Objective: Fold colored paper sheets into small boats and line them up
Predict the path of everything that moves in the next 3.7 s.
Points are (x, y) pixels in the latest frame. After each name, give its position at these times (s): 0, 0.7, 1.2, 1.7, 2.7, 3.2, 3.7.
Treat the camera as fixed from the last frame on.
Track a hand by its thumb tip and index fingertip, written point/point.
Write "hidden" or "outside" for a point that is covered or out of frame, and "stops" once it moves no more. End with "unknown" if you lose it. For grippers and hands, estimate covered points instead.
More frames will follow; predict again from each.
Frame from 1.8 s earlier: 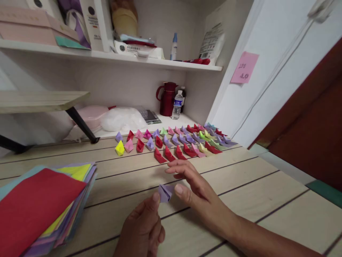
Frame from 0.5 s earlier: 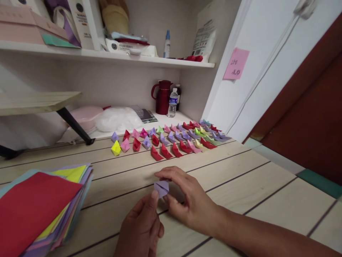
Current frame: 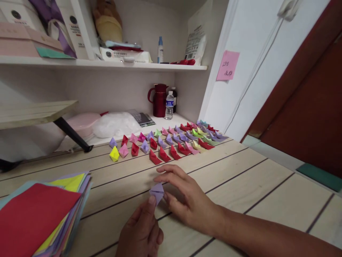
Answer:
lavender folded paper boat: (157, 193) (155, 191) (162, 193) (163, 193) (161, 205) (162, 197) (156, 193)
left hand: (160, 197)/(157, 216) (160, 198)/(154, 210) (162, 197)/(159, 220) (159, 194)/(160, 190) (156, 192)/(162, 203) (160, 197)/(161, 203) (158, 196)/(154, 197)
right hand: (169, 197)/(155, 184) (161, 194)/(154, 183) (167, 183)/(163, 187) (168, 190)/(170, 193) (160, 204)/(163, 202) (158, 201)/(167, 199) (163, 203)/(155, 180)

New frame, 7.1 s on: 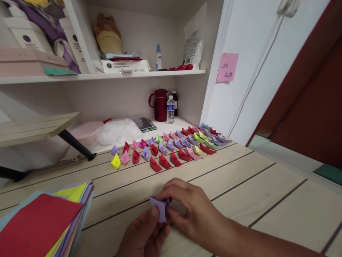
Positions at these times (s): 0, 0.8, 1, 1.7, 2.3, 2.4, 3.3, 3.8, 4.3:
lavender folded paper boat: (159, 209) (159, 209) (160, 209) (168, 199) (164, 217) (163, 217) (166, 223) (170, 226) (170, 228)
right hand: (173, 212)/(156, 202) (173, 213)/(156, 202) (172, 212)/(157, 203) (178, 200)/(168, 199) (172, 214)/(163, 214) (172, 214)/(163, 213) (176, 222)/(168, 220) (174, 219)/(170, 219) (174, 220)/(171, 219)

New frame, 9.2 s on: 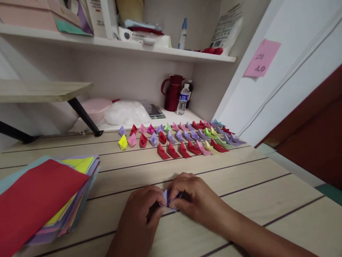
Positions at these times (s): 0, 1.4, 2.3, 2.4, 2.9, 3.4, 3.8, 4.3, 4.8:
lavender folded paper boat: (167, 202) (167, 202) (165, 201) (166, 202) (168, 200) (171, 208) (168, 217) (167, 187) (160, 197)
left hand: (158, 209)/(164, 210) (165, 204)/(161, 203) (167, 201)/(162, 202) (168, 202)/(162, 203) (167, 194)/(163, 206) (168, 205)/(164, 219) (165, 206)/(166, 226) (156, 192)/(154, 176) (152, 201)/(157, 191)
right hand: (168, 204)/(170, 206) (169, 195)/(177, 208) (169, 203)/(172, 203) (169, 203)/(172, 198) (170, 202)/(168, 189) (170, 208)/(167, 193) (170, 216)/(164, 196) (174, 187)/(170, 173) (181, 196)/(164, 190)

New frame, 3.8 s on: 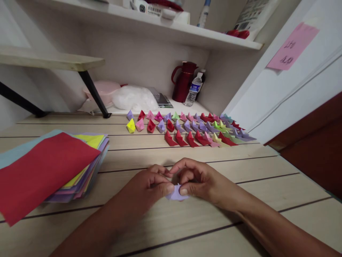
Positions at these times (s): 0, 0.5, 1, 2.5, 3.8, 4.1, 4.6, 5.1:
lavender folded paper boat: (177, 193) (177, 167) (170, 174) (183, 179) (185, 190) (181, 192) (167, 198) (173, 192)
left hand: (174, 184)/(174, 201) (166, 170)/(162, 157) (161, 178)/(168, 169) (165, 179)/(179, 169) (185, 190)/(191, 189) (163, 185)/(184, 187) (142, 190)/(162, 175) (163, 229)/(173, 203)
right hand: (179, 192)/(173, 175) (184, 168)/(180, 155) (191, 176)/(178, 166) (190, 180)/(172, 153) (190, 189)/(170, 159) (186, 192)/(169, 160) (173, 199)/(162, 171) (176, 199)/(161, 175)

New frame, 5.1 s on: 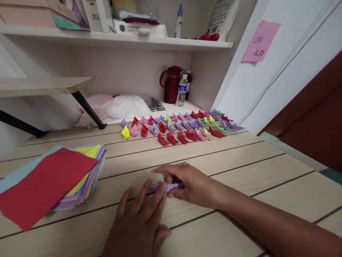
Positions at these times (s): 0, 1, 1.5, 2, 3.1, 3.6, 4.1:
lavender folded paper boat: (167, 188) (165, 180) (166, 179) (167, 177) (171, 179) (171, 176) (148, 171)
left hand: (161, 222)/(168, 198) (162, 215)/(169, 187) (158, 194)/(167, 180) (162, 197)/(168, 175) (153, 193)/(166, 178) (155, 196)/(163, 175) (138, 176)/(140, 157)
right hand: (171, 193)/(154, 174) (183, 197)/(167, 181) (176, 214)/(167, 184) (177, 217)/(168, 183) (180, 215)/(175, 183) (182, 182)/(179, 170) (154, 172)/(160, 162)

